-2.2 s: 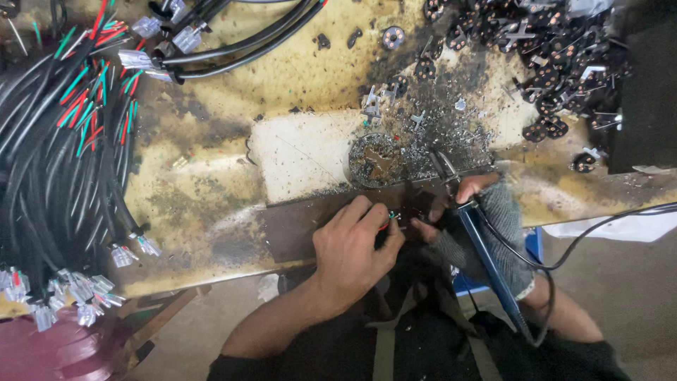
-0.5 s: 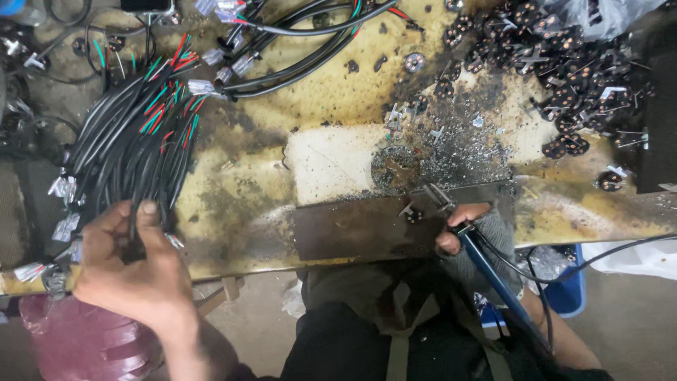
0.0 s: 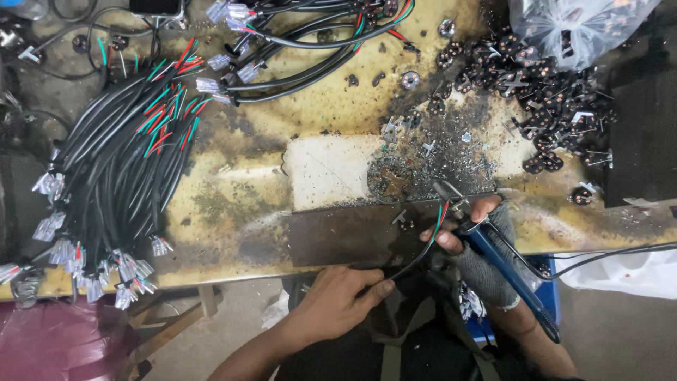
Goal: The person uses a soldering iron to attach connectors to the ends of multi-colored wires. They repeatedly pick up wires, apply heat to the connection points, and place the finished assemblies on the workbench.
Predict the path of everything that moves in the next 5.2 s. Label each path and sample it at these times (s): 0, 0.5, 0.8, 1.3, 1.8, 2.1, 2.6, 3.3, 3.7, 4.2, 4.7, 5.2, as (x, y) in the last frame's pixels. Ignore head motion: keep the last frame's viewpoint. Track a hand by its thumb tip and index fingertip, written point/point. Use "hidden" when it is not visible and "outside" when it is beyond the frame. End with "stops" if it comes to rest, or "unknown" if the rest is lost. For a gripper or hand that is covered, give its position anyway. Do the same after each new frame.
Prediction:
blue-handled soldering iron: (497, 259) (492, 264) (493, 266) (469, 266) (479, 263) (479, 266) (482, 260) (470, 269) (474, 266) (462, 260) (455, 260) (463, 301)
black cable with red and green wires: (391, 277) (387, 275) (387, 278) (370, 264) (374, 254) (371, 258) (377, 263) (368, 263) (371, 262) (365, 237) (364, 233) (368, 246)
left hand: (392, 285)/(371, 295) (382, 260)/(391, 270) (378, 259)/(391, 272) (403, 249)/(405, 241) (407, 237)/(401, 232) (403, 240)/(399, 236) (412, 242)/(404, 241) (398, 237)/(395, 229) (399, 242)/(399, 228) (384, 217)/(382, 207) (394, 220)/(386, 216) (401, 233)/(394, 224)
right hand: (439, 238)/(473, 216) (426, 255)/(463, 222) (427, 253)/(464, 223) (414, 247)/(444, 229) (422, 237)/(458, 221) (419, 238)/(445, 229) (421, 250)/(454, 216) (415, 241)/(444, 227) (422, 236)/(458, 224) (416, 232)/(451, 221) (422, 252)/(442, 224) (439, 271)/(444, 265)

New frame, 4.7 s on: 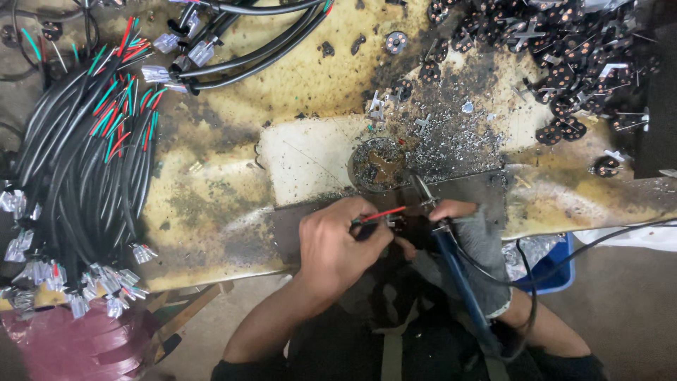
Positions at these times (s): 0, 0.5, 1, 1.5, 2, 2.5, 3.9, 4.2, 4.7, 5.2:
blue-handled soldering iron: (453, 259) (463, 301) (487, 289) (485, 290) (490, 293) (461, 296) (445, 279) (443, 280) (477, 274) (462, 265)
black cable with red and green wires: (347, 237) (353, 250) (350, 251) (348, 246) (349, 249) (350, 246) (352, 241) (352, 245) (356, 247) (332, 262)
left hand: (381, 220)/(370, 216) (390, 233)/(381, 224) (389, 234)/(378, 226) (388, 228)/(377, 221) (387, 229)/(373, 223) (387, 226)/(375, 219) (387, 224)/(373, 220) (387, 226)/(373, 221) (389, 230)/(375, 223) (375, 247)/(368, 229)
right hand: (415, 251)/(437, 219) (437, 266)/(441, 262) (441, 253)/(444, 262) (450, 241)/(455, 239) (444, 249)/(440, 260) (431, 254)/(438, 254) (416, 261)/(424, 248) (422, 258)/(409, 249) (427, 237)/(439, 233) (433, 233)/(459, 222)

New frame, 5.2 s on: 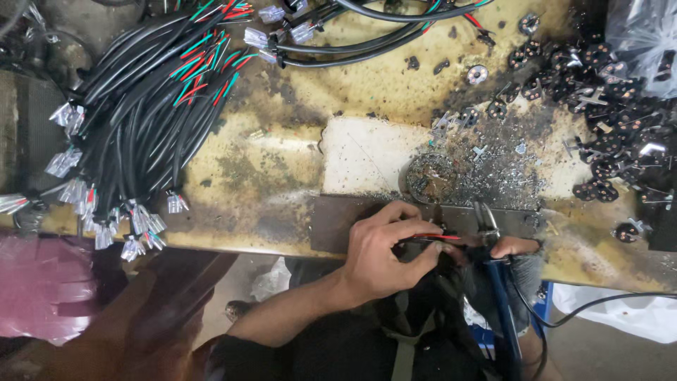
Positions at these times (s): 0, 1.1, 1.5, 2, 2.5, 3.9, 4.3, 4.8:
blue-handled soldering iron: (498, 286) (510, 281) (504, 285) (485, 287) (490, 283) (492, 322) (499, 319) (496, 325)
black cable with red and green wires: (389, 251) (411, 225) (419, 231) (417, 260) (412, 267) (400, 252) stops
round black connector with metal tab: hidden (447, 212) (454, 214) (447, 236) (447, 233) (436, 231) stops
left hand: (436, 246)/(433, 228) (442, 194)/(428, 204) (449, 196)/(434, 207) (443, 229)/(435, 235) (435, 240)/(433, 234) (435, 237)/(421, 239) (431, 241)/(421, 244) (428, 243)/(416, 245)
right hand: (479, 249)/(499, 246) (458, 243)/(497, 240) (452, 245)/(468, 249) (460, 269)/(468, 248) (454, 259)/(478, 240) (468, 276)/(470, 278) (459, 267)/(462, 272) (459, 287)/(468, 302)

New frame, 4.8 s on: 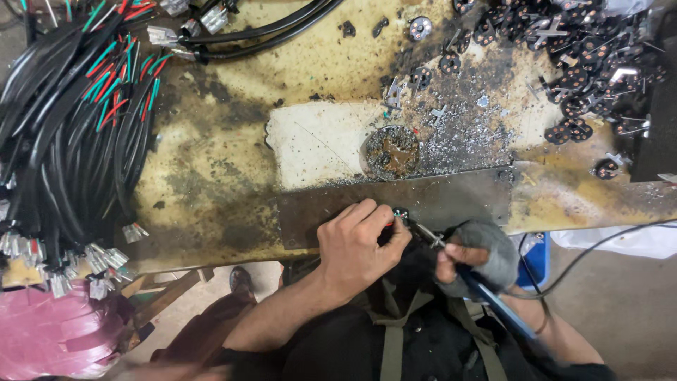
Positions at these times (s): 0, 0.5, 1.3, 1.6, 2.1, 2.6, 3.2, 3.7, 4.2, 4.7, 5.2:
blue-handled soldering iron: (483, 291) (520, 308) (490, 282) (490, 286) (482, 294) (491, 272) (528, 222) (525, 233) (507, 247) (529, 231) (479, 253)
black cable with red and green wires: (368, 246) (369, 247) (370, 246) (370, 244) (373, 236) (371, 242) (366, 248) (363, 253) (358, 259) (357, 264) (369, 251)
round black connector with metal tab: (400, 216) (401, 217) (403, 216) (402, 215) (403, 206) (403, 210) (399, 216) (395, 222) (389, 228) (390, 231) (405, 217)
left hand: (395, 226)/(383, 232) (416, 231)/(399, 236) (399, 221)/(386, 227) (400, 219)/(387, 225) (398, 210)/(389, 219) (399, 215)/(387, 222) (397, 226)/(385, 229) (395, 232)/(382, 234) (389, 236)/(374, 239) (391, 237)/(376, 239) (404, 225)/(391, 229)
right hand: (442, 259)/(453, 273) (458, 249)/(459, 253) (447, 242)/(451, 247) (445, 248)/(452, 256) (443, 260)/(454, 282) (456, 240)/(466, 232) (491, 183)/(515, 166) (458, 201)/(481, 186) (498, 200)/(488, 194) (487, 208)/(506, 166) (420, 217)/(459, 202)

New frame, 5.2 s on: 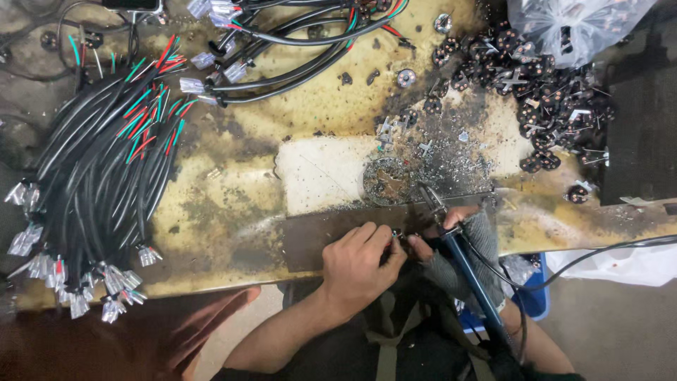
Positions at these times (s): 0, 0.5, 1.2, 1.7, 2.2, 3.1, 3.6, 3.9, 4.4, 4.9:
blue-handled soldering iron: (465, 267) (455, 267) (456, 266) (459, 273) (457, 276) (488, 273) (474, 273) (472, 293) (475, 272) (466, 265)
black cable with red and green wires: (367, 265) (343, 283) hidden hidden hidden hidden hidden hidden hidden hidden
black cable with red and green wires: hidden hidden hidden (69, 173) (31, 176) (375, 265) (366, 278) (364, 271) (359, 266) (349, 232)
round black connector with metal tab: (398, 234) (395, 250) hidden hidden hidden hidden hidden hidden hidden hidden
left hand: (397, 241)/(386, 244) (379, 260)/(357, 244) (138, 196)/(62, 160) (81, 196)/(64, 190) (39, 217)/(22, 216) (405, 259)/(403, 258) (398, 261)/(395, 254) (400, 255)/(393, 258) (398, 250)/(394, 240) (376, 207)/(371, 203)
right hand: (413, 236)/(445, 221) (410, 240)/(440, 230) (414, 235)/(443, 226) (412, 244)/(448, 231) (416, 243)/(441, 235) (417, 250)/(456, 228) (413, 247)/(451, 228) (417, 266)/(450, 250) (414, 245)/(450, 231) (427, 238)/(447, 225)

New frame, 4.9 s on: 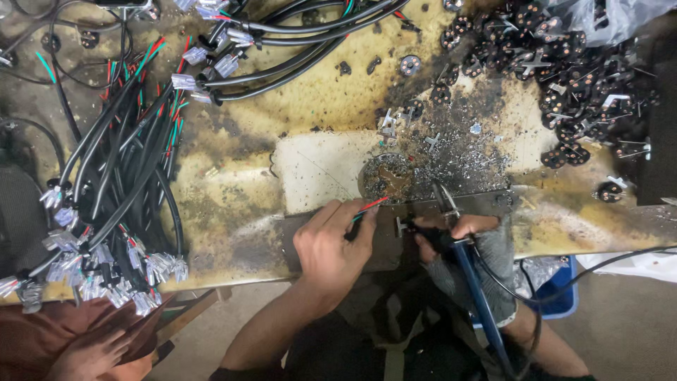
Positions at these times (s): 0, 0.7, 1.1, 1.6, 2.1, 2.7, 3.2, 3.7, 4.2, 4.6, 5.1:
blue-handled soldering iron: (470, 275) (482, 294) (491, 310) (487, 314) (496, 314) (502, 286) (444, 287) (468, 286) (476, 281) stops
black cable with red and green wires: (341, 238) (358, 260) (361, 264) (360, 263) (361, 263) (362, 266) (363, 268) (358, 269) (360, 275) (360, 281) (353, 239)
round black connector with metal tab: (406, 226) (405, 243) (406, 243) (402, 242) (401, 241) (400, 240) hidden hidden hidden hidden (394, 212)
left hand: (371, 211)/(364, 207) (394, 244)/(389, 236) (397, 245)/(388, 239) (395, 244)/(383, 239) (393, 244)/(384, 238) (396, 247)/(384, 242) (397, 250)/(384, 243) (397, 252)/(394, 241) (402, 262)/(396, 255) (403, 258)/(399, 250) (379, 204)/(369, 214)
right hand: (427, 244)/(450, 230) (439, 257)/(458, 243) (450, 263)/(453, 270) (443, 273)/(450, 290) (447, 269)/(447, 282) (434, 260)/(452, 244) (388, 249)/(418, 252) (417, 248)/(426, 244) (407, 252)/(434, 243) (407, 246)/(429, 245) (414, 241)/(438, 241)

